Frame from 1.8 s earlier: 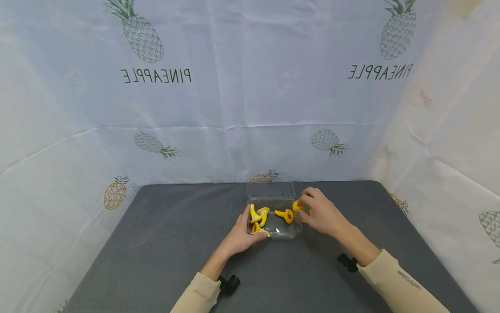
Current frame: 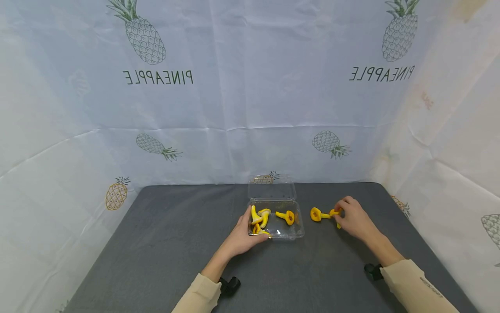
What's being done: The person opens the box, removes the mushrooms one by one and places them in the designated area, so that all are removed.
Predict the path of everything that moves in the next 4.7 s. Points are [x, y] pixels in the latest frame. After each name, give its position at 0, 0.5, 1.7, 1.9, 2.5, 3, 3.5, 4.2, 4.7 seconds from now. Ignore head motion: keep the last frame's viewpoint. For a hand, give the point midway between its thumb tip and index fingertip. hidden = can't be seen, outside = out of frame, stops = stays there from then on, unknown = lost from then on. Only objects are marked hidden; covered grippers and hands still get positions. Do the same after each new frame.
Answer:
right hand: [337, 218] [337, 218] [319, 212] [315, 214] [302, 219] [292, 220] [287, 223] [284, 222] [283, 222]

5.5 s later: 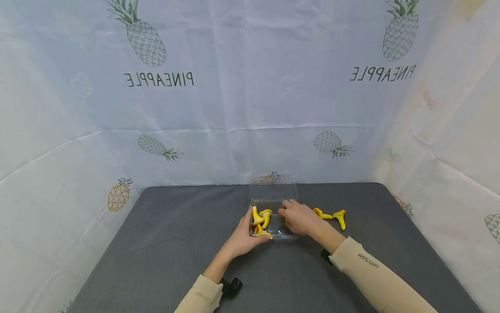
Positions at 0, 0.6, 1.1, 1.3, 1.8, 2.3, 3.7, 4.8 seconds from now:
yellow chanterelle mushroom: [284, 220] [283, 215] [285, 211] [287, 210] [295, 210] [307, 211] [324, 223] [324, 223]
right hand: [283, 224] [283, 224] [288, 225] [289, 224] [297, 223] [308, 224] [327, 233] [330, 232]

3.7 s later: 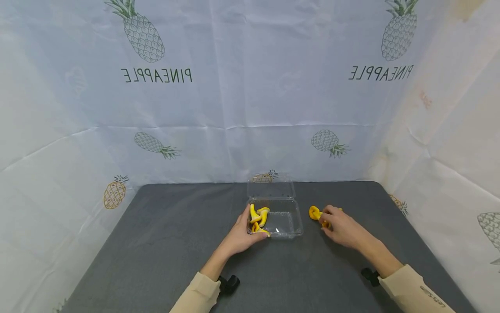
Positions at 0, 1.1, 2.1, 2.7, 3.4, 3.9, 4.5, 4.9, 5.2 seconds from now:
right hand: [324, 231] [327, 230] [321, 229] [313, 225] [298, 218] [286, 213] [274, 208] [270, 208] [267, 207]

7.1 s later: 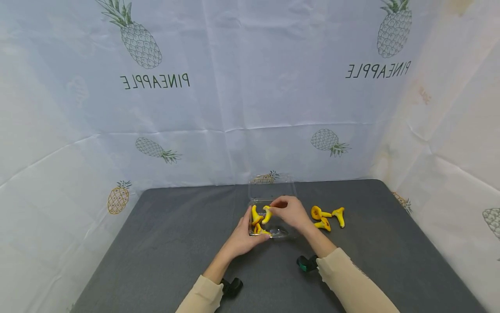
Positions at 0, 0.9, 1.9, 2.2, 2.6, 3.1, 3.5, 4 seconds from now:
yellow chanterelle mushroom: [267, 215] [285, 215] [312, 215] [321, 217] [329, 218] [335, 222] [335, 224] [333, 227]
right hand: [269, 210] [289, 212] [318, 212] [327, 215] [336, 216] [342, 218] [340, 221] [339, 224]

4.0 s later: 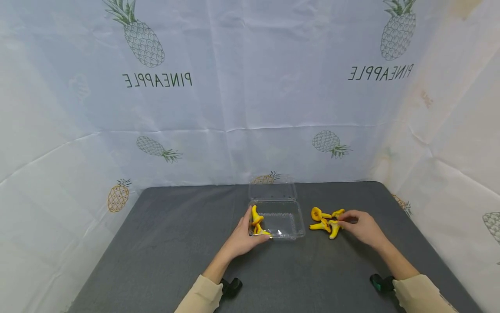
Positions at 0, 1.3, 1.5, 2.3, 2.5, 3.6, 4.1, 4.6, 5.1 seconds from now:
right hand: [340, 225] [323, 217] [316, 217] [289, 214] [283, 213] [264, 217] [262, 217] [256, 220] [257, 221]

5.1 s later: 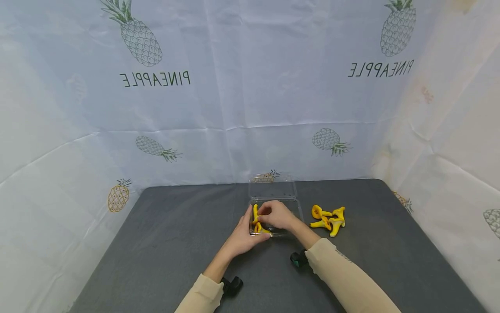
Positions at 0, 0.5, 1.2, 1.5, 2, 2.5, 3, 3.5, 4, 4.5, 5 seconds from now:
yellow chanterelle mushroom: [255, 214] [259, 212] [269, 210] [276, 210] [289, 209] [302, 208] [316, 208] [331, 209] [343, 213] [349, 219] [349, 226]
right hand: [257, 220] [261, 219] [271, 217] [279, 218] [294, 217] [308, 218] [322, 216] [338, 217] [351, 219] [357, 224] [357, 230]

